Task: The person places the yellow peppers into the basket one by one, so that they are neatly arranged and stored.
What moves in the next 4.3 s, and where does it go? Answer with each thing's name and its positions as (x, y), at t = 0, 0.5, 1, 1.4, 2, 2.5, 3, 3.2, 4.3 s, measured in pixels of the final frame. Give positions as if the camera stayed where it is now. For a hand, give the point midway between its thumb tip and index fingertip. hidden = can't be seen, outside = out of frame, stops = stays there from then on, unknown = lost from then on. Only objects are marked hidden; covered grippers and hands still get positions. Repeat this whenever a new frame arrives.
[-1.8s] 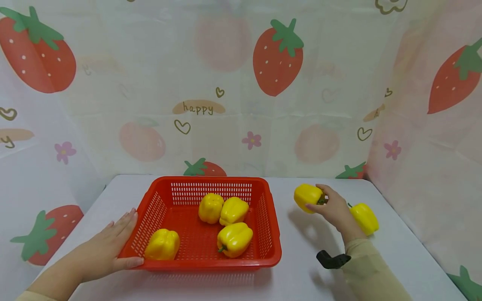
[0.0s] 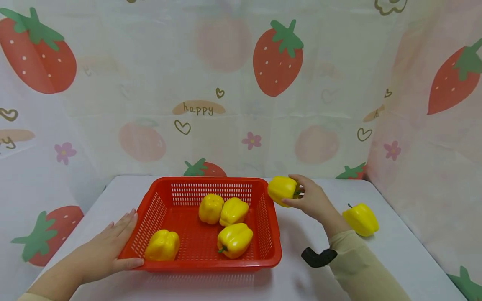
yellow bell pepper: (282, 191) (272, 191) (261, 192) (253, 192) (241, 194) (231, 199) (220, 202) (215, 204) (203, 232)
right hand: (279, 185) (270, 186) (259, 187) (252, 187) (240, 190) (231, 193) (222, 198) (217, 200) (212, 205)

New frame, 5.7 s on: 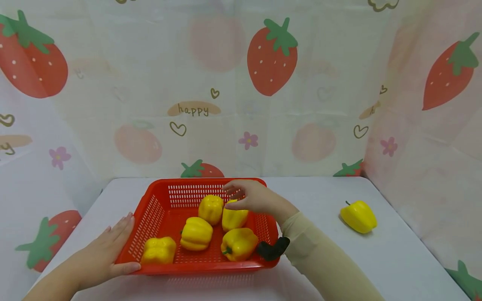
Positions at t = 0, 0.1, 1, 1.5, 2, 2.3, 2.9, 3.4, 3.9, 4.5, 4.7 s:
right hand: (222, 196) (225, 195) (251, 187) (268, 183) (285, 182) (300, 184) (321, 190) (334, 192) (347, 197) (354, 202) (354, 203)

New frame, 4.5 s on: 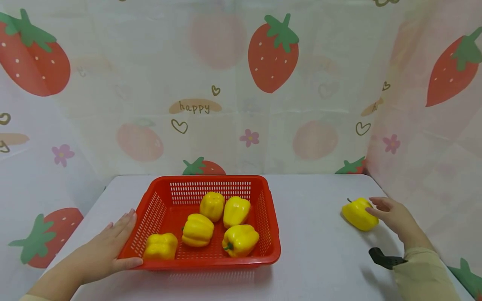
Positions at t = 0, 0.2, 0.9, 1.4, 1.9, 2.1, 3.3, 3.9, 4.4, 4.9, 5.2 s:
yellow bell pepper: (360, 214) (360, 214) (358, 213) (355, 211) (355, 210) (354, 209) (342, 196) (330, 189) (318, 180) (303, 176) (294, 174)
right hand: (355, 199) (356, 201) (353, 203) (348, 205) (348, 205) (348, 203) (337, 191) (328, 185) (318, 177) (303, 172) (294, 171)

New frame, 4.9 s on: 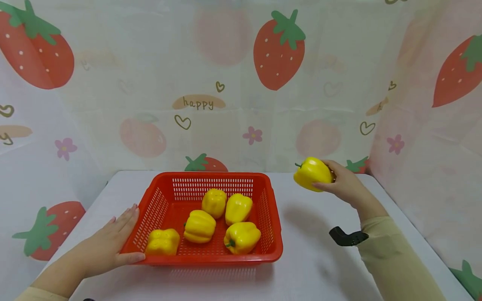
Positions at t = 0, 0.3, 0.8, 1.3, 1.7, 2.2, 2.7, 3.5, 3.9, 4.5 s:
yellow bell pepper: (313, 174) (303, 172) (283, 169) (261, 169) (241, 176) (225, 187) (221, 198) (220, 213) (218, 219) (215, 216)
right hand: (307, 171) (297, 170) (278, 167) (257, 167) (239, 173) (222, 185) (219, 195) (220, 203) (218, 208) (215, 206)

